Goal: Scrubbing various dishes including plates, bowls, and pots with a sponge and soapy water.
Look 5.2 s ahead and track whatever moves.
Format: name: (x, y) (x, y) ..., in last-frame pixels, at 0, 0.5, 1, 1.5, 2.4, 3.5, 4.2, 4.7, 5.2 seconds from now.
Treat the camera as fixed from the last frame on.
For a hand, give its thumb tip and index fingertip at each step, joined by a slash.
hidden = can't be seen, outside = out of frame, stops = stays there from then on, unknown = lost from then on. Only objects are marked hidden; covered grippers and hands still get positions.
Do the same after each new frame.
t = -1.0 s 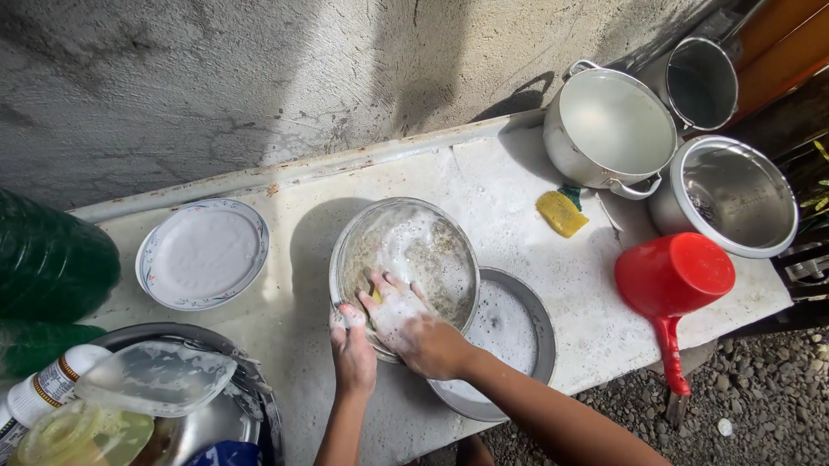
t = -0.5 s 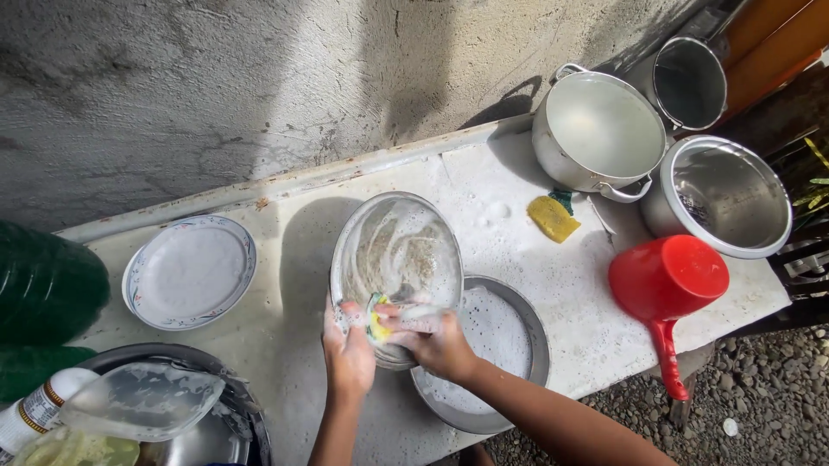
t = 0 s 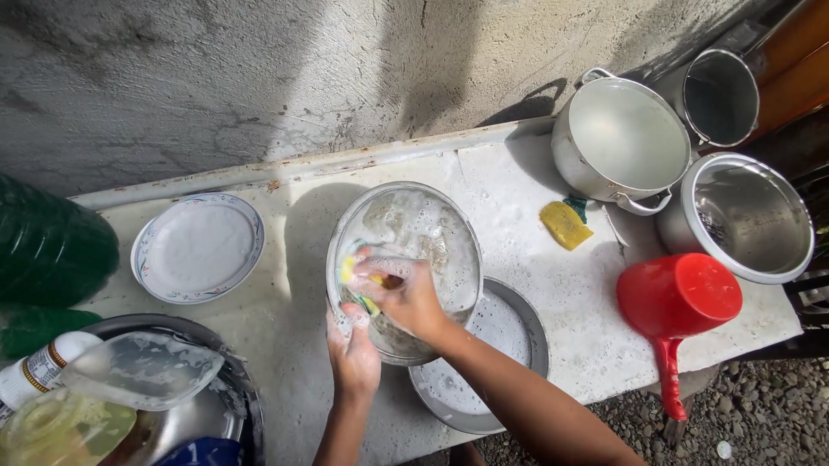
round metal pot lid: (404, 269) (390, 266) (392, 278) (404, 303) (408, 317) (393, 292) (382, 306) (413, 316) (340, 289)
soapy yellow-green sponge: (359, 281) (369, 309) (419, 309) (430, 276) (421, 259) hidden (471, 324) (448, 203) (330, 235)
left hand: (349, 304)/(345, 282) (353, 310)/(355, 277) (354, 315)/(341, 285) (353, 320)/(351, 290) (346, 329)/(368, 310) (305, 270)/(332, 246) (345, 302)/(363, 302) (365, 321)/(383, 346) (293, 305)/(312, 326)
right hand: (350, 291)/(352, 271) (353, 323)/(353, 310) (413, 319)/(411, 307) (428, 292)/(428, 286) (430, 275)/(422, 258) (444, 301)/(456, 318) (482, 358)/(479, 344) (468, 168)/(449, 188) (331, 262)/(315, 224)

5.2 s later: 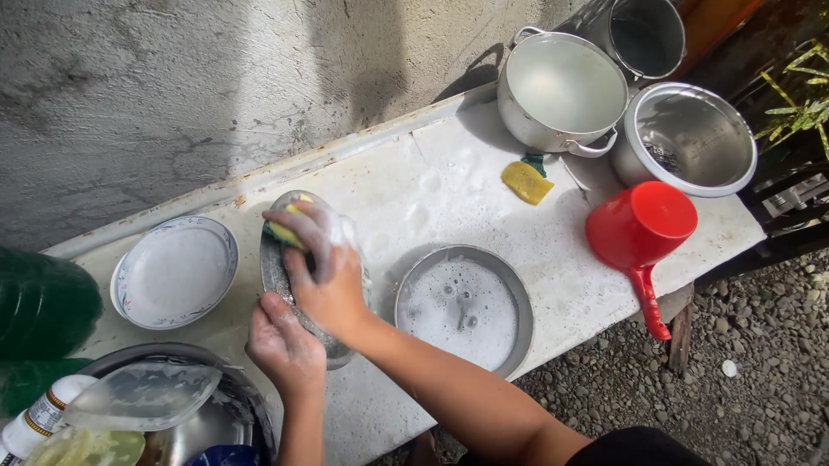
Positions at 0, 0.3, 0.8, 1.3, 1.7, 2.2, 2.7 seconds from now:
round metal pot lid: (311, 278) (285, 278) (324, 284) (362, 291) (361, 304) (225, 246) (187, 272)
soapy yellow-green sponge: (288, 225) (362, 265) (405, 210) (323, 325) (306, 305) (318, 216) hidden
left hand: (267, 300)/(292, 318) (209, 323)/(235, 360) (273, 306)/(280, 297) (284, 308)/(304, 282) (291, 314)/(315, 296) (175, 321)/(184, 308) (118, 309)/(116, 304)
right hand: (294, 251)/(270, 217) (350, 264)/(349, 238) (366, 209)/(379, 225) (312, 337)/(297, 289) (328, 315)/(279, 315) (298, 232)/(304, 236) (252, 262)/(261, 264)

